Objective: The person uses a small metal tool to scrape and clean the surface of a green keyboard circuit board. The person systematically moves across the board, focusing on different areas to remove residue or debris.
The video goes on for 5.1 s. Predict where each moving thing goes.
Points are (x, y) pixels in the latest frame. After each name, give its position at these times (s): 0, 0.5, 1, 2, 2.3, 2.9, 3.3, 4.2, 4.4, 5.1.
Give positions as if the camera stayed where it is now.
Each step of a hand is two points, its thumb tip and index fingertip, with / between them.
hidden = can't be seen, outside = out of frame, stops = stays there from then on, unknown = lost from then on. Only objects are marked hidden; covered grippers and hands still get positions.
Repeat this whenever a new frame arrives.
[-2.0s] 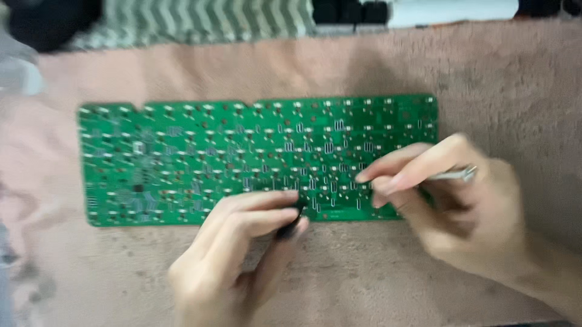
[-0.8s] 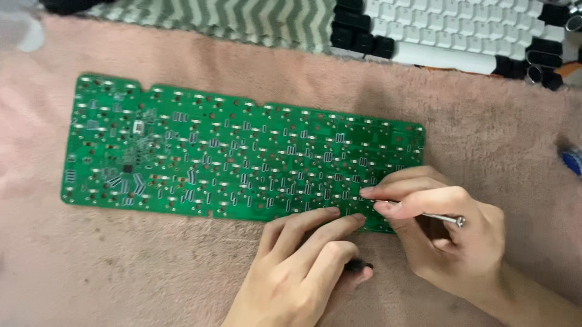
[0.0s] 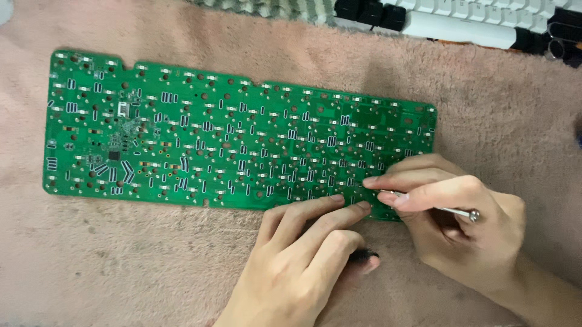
small silver precision screwdriver: (427, 204) (431, 206) (428, 208) (445, 202) (435, 204) (436, 207) (459, 195) (452, 197) (446, 199) (443, 202)
small black brush: (360, 255) (362, 256) (363, 254) (364, 254) (364, 254) (364, 255) (363, 249) (399, 270) stops
left hand: (375, 259)/(353, 250) (380, 258)/(355, 250) (379, 257)/(358, 250) (381, 254)/(359, 248) (381, 254)/(358, 247) (381, 254)/(358, 249) (374, 255)/(362, 240) (407, 267)/(383, 264) stops
right hand: (392, 200)/(398, 199) (396, 201)/(403, 202) (404, 199)/(402, 206) (408, 201)/(417, 198) (401, 201)/(408, 202) (404, 207)/(414, 205) (414, 194)/(407, 202) (423, 197)/(427, 202) (415, 198)/(421, 205) (418, 192)/(419, 206)

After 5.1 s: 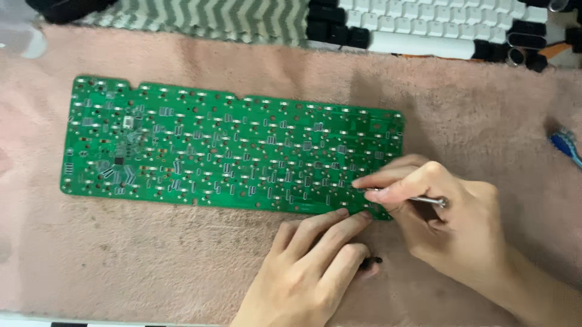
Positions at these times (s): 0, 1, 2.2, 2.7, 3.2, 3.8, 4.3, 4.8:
small silver precision screwdriver: (406, 197) (406, 197) (442, 172) (421, 193) (412, 191) (413, 194) (413, 196) (449, 190)
small black brush: (368, 262) (369, 263) (326, 197) (365, 232) (318, 222) stops
left hand: (375, 261)/(357, 256) (378, 266)/(357, 259) (340, 197)/(330, 187) (363, 240)/(364, 226) (330, 226)/(322, 217) (329, 225)/(319, 218) (329, 224)/(319, 217) (329, 219)/(320, 211)
right hand: (385, 189)/(383, 201) (385, 188)/(386, 201) (404, 176)/(416, 176) (397, 191)/(397, 201) (383, 193)/(388, 198) (389, 194)/(389, 202) (386, 196)/(388, 204) (413, 196)/(428, 193)

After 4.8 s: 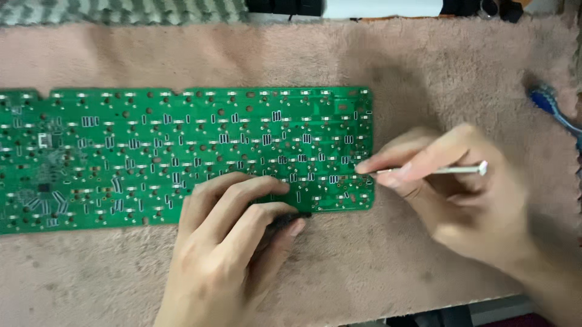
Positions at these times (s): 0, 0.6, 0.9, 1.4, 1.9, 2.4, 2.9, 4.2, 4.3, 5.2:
small silver precision screwdriver: (426, 171) (420, 182) (421, 184) (418, 184) (418, 186) (418, 186) (417, 188) (434, 170) (433, 176) (422, 178)
small black brush: (284, 222) (282, 223) (281, 224) (286, 221) (287, 220) (288, 221) (286, 221) (363, 248) stops
left hand: (297, 220)/(288, 212) (297, 222)/(286, 216) (296, 224)/(285, 217) (301, 220)/(290, 216) (302, 218)/(291, 215) (301, 217)/(293, 215) (301, 219)/(291, 214) (349, 249)/(350, 243) (349, 248)/(348, 248) (354, 248)/(355, 239)
right hand: (388, 180)/(402, 177) (390, 182)/(401, 185) (390, 181)/(398, 187) (384, 179)/(397, 190) (386, 181)/(396, 193) (386, 183)/(393, 191) (382, 193)/(386, 193) (397, 180)/(414, 179) (402, 186)/(416, 184) (388, 183)/(406, 183)

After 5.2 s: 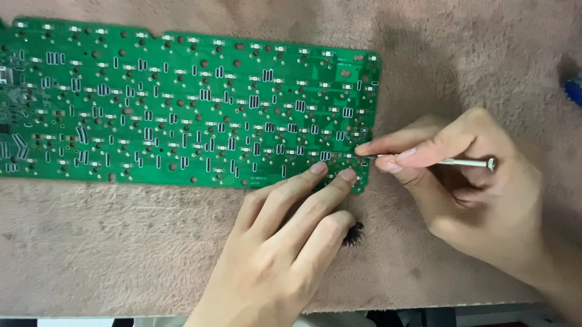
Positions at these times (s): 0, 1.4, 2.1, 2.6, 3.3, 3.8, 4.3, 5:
small silver precision screwdriver: (429, 161) (435, 165) (451, 167) (451, 171) (436, 161) (422, 154) (426, 157) (452, 154)
small black brush: (352, 234) (353, 233) (351, 230) (351, 232) (351, 219) (369, 226) (370, 229) (373, 240)
left hand: (341, 231)/(344, 222) (340, 230)/(343, 221) (335, 229)/(345, 219) (337, 227)/(341, 223) (358, 223)/(340, 211) (375, 238)/(364, 213) (381, 247)/(370, 207) (385, 263)/(362, 239)
right hand: (390, 163)/(410, 165) (397, 161)/(391, 179) (406, 170)/(419, 176) (409, 169)/(405, 183) (407, 165)/(407, 170) (399, 164)/(406, 162) (404, 164)/(412, 165) (408, 163)/(436, 160)

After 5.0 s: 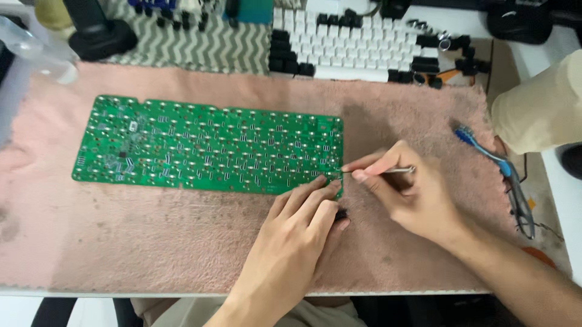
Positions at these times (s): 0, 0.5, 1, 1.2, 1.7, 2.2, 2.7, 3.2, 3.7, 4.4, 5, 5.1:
small silver precision screwdriver: (379, 171) (373, 174) (374, 173) (372, 175) (383, 168) (389, 187) (384, 196) (384, 195) (385, 195) (380, 195) (383, 195) (389, 196)
left hand: (346, 223)/(335, 217) (341, 222)/(333, 212) (339, 225)/(333, 216) (339, 223)/(332, 214) (334, 224)/(330, 217) (331, 208)/(334, 216) (332, 208)/(334, 217) (331, 207)/(334, 219) (334, 210)/(335, 219) (333, 210)/(336, 219) (333, 212)/(335, 221) (329, 213)/(335, 220)
right hand: (359, 177)/(371, 174) (355, 179)/(365, 178) (355, 180)/(366, 177) (355, 181)/(364, 179) (362, 174)/(375, 171) (366, 193)/(367, 186) (361, 199)/(371, 192) (361, 197)/(372, 192) (361, 198)/(370, 192) (358, 197)/(368, 191) (361, 198)/(371, 192) (363, 200)/(376, 193)

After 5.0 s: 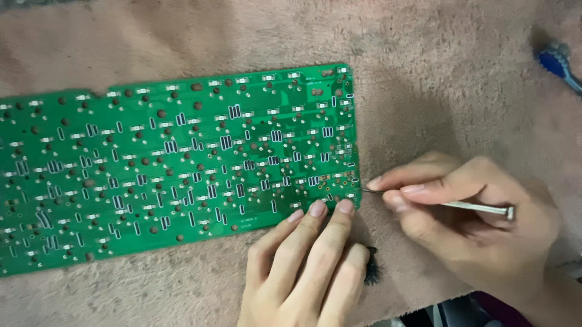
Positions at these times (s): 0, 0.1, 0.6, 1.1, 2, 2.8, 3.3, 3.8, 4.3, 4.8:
small silver precision screwdriver: (438, 202) (447, 201) (436, 209) (437, 209) (439, 209) (432, 206) (434, 205) (434, 206) (434, 209) (430, 210)
right hand: (396, 205)/(416, 199) (399, 205)/(423, 198) (389, 214)/(411, 206) (391, 215)/(416, 207) (394, 213)/(418, 206) (387, 213)/(412, 206) (390, 213)/(416, 205) (388, 213)/(413, 205) (387, 216)/(413, 207) (388, 222)/(407, 208)

